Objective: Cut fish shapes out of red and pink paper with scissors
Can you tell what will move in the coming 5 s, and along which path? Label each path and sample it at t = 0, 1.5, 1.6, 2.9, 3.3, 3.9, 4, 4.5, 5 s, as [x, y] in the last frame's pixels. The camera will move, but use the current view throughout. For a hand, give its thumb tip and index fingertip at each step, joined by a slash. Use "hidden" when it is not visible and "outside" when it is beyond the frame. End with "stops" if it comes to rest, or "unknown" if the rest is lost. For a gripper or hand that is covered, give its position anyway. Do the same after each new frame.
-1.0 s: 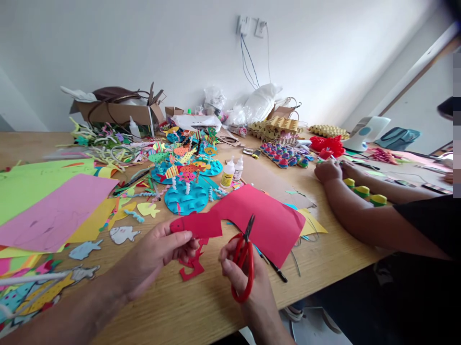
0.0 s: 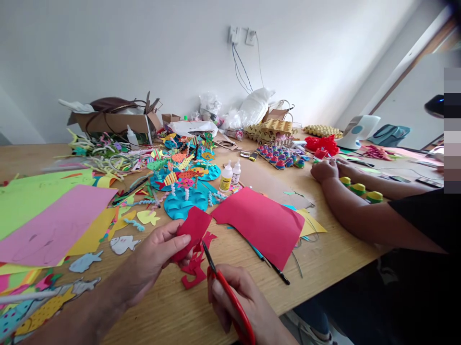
red-handled scissors: [222, 283] [217, 284] [217, 284] [216, 283] [216, 281] [212, 280] stops
red paper piece with a drawn fish: [193, 231] [193, 240] [193, 240] [192, 242] [192, 241] [189, 238] [189, 237] [191, 241] [190, 243]
left hand: [196, 238]/[198, 238] [196, 244]/[192, 256] [197, 246]/[193, 256] [198, 247]/[197, 254] [198, 246]/[196, 252] [196, 241]/[199, 237] [195, 241]/[198, 236] [199, 245]/[202, 237] [198, 242]/[203, 237]
right hand: [211, 279]/[216, 305] [214, 275]/[208, 309] [214, 274]/[208, 309] [213, 276]/[207, 310] [213, 275]/[207, 306] [206, 276]/[203, 302] [204, 277]/[203, 300] [201, 274]/[203, 299] [201, 273]/[202, 300]

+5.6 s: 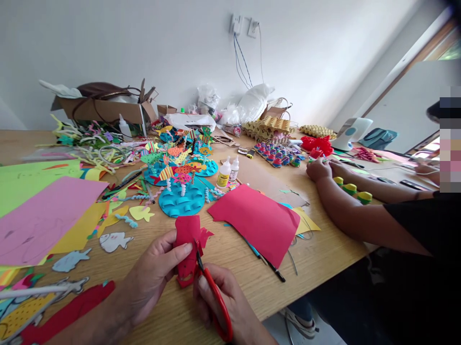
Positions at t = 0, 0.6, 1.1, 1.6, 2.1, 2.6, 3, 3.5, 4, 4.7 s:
red paper piece with a drawn fish: [188, 243] [189, 249] [189, 253] [189, 253] [189, 254] [189, 256] [189, 257] [188, 259] stops
left hand: [196, 244]/[200, 242] [196, 241]/[198, 241] [197, 244]/[197, 247] [198, 244]/[202, 239] [198, 243]/[198, 243] [198, 244]/[203, 242] [199, 246]/[201, 249] [198, 249]/[199, 256] [198, 245]/[203, 249] [196, 243]/[202, 243]
right hand: [199, 275]/[199, 302] [198, 275]/[199, 300] [198, 275]/[200, 303] [199, 275]/[199, 300] [200, 276]/[201, 302] [200, 279]/[203, 304] [199, 280]/[205, 305] [195, 283]/[204, 306] [195, 286]/[208, 306] [195, 287]/[208, 305]

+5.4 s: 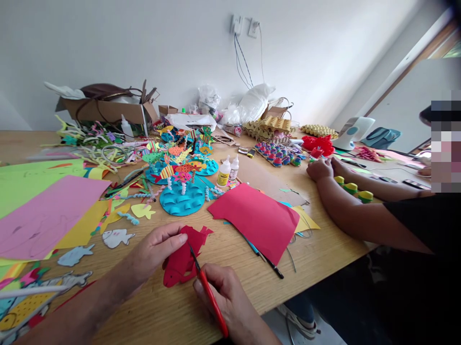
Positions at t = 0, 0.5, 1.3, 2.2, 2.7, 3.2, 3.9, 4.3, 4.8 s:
red-handled scissors: [204, 281] [208, 282] [208, 293] [212, 307] [215, 307] [214, 305] [219, 314] stops
red paper piece with a drawn fish: [183, 256] [187, 260] [192, 265] [201, 267] [204, 267] [205, 267] [203, 274] [202, 275] [199, 279]
left hand: [193, 237]/[196, 239] [194, 236]/[197, 235] [194, 238]/[192, 239] [198, 244]/[191, 253] [200, 245]/[195, 252] [200, 245]/[196, 252] [199, 247]/[199, 254] [198, 246]/[196, 257] [198, 248]/[193, 260]
right hand: [193, 280]/[207, 300] [197, 278]/[197, 302] [196, 280]/[181, 304] [199, 275]/[182, 300] [202, 274]/[190, 302] [197, 274]/[177, 288] [202, 282]/[181, 298] [196, 280]/[180, 299] [195, 281]/[175, 296]

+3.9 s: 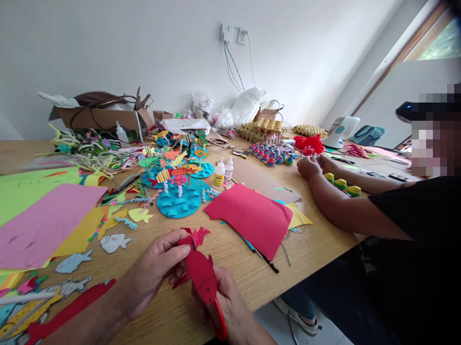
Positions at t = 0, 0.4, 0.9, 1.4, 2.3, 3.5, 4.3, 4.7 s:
red-handled scissors: [215, 307] [215, 308] [215, 309] [209, 292] [210, 291] [211, 287] [210, 290] [216, 272]
red paper piece with a drawn fish: [200, 270] [199, 271] [195, 275] [190, 282] [177, 299] [169, 286] [153, 286] [176, 236]
left hand: [195, 245]/[195, 252] [194, 244]/[193, 255] [194, 246]/[190, 258] [193, 251]/[185, 264] [187, 266]/[176, 276] [195, 258]/[196, 266] [183, 270]/[182, 280] [180, 235]/[187, 240]
right hand: [198, 277]/[179, 295] [193, 276]/[178, 296] [191, 276]/[174, 293] [190, 281]/[185, 308] [200, 293]/[218, 307] [200, 290]/[220, 303] [201, 298]/[224, 305] [203, 264]/[207, 290]

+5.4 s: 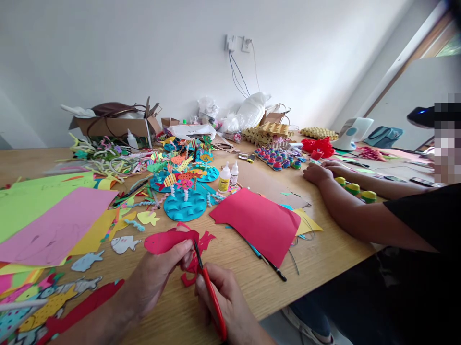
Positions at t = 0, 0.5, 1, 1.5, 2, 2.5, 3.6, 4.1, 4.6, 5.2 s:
red-handled scissors: [206, 279] [208, 282] [208, 283] [211, 285] [210, 289] [211, 286] [212, 284] [212, 285] [213, 286] [216, 289]
red paper piece with a drawn fish: [171, 241] [170, 240] [171, 238] [172, 244] [166, 262] [170, 264] [172, 269] [175, 274] [186, 283] [192, 288]
left hand: [192, 239]/[185, 257] [193, 242]/[186, 260] [190, 244]/[181, 263] [178, 234]/[188, 236] [168, 266]/[189, 250] [192, 251]/[184, 262] [195, 249]/[194, 252] [198, 250]/[195, 252] [204, 254]/[196, 261] [206, 256]/[199, 264]
right hand: [193, 274]/[201, 298] [196, 276]/[209, 301] [194, 278]/[209, 300] [199, 279]/[217, 299] [203, 288]/[221, 301] [199, 286]/[218, 300] [205, 279]/[202, 304] [204, 281]/[204, 309] [206, 282]/[203, 307] [209, 284]/[202, 308]

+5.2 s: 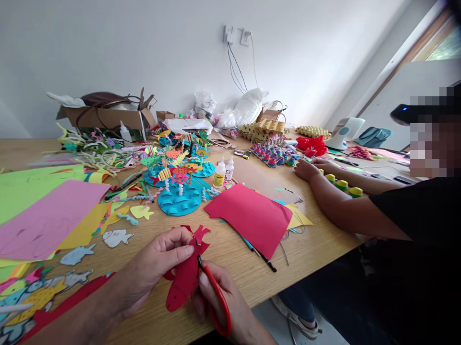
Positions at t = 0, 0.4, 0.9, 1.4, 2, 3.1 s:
red paper piece with a drawn fish: [184, 278] [185, 278] [184, 280] [182, 280] [174, 283] [155, 281]
left hand: [199, 247]/[192, 255] [200, 248]/[192, 256] [196, 247]/[190, 258] [196, 249]/[190, 260] [191, 254]/[186, 264] [178, 263]/[173, 264]
right hand: [201, 274]/[195, 297] [201, 274]/[197, 297] [200, 273]/[198, 301] [200, 276]/[200, 306] [196, 282]/[200, 309] [193, 284]/[213, 302]

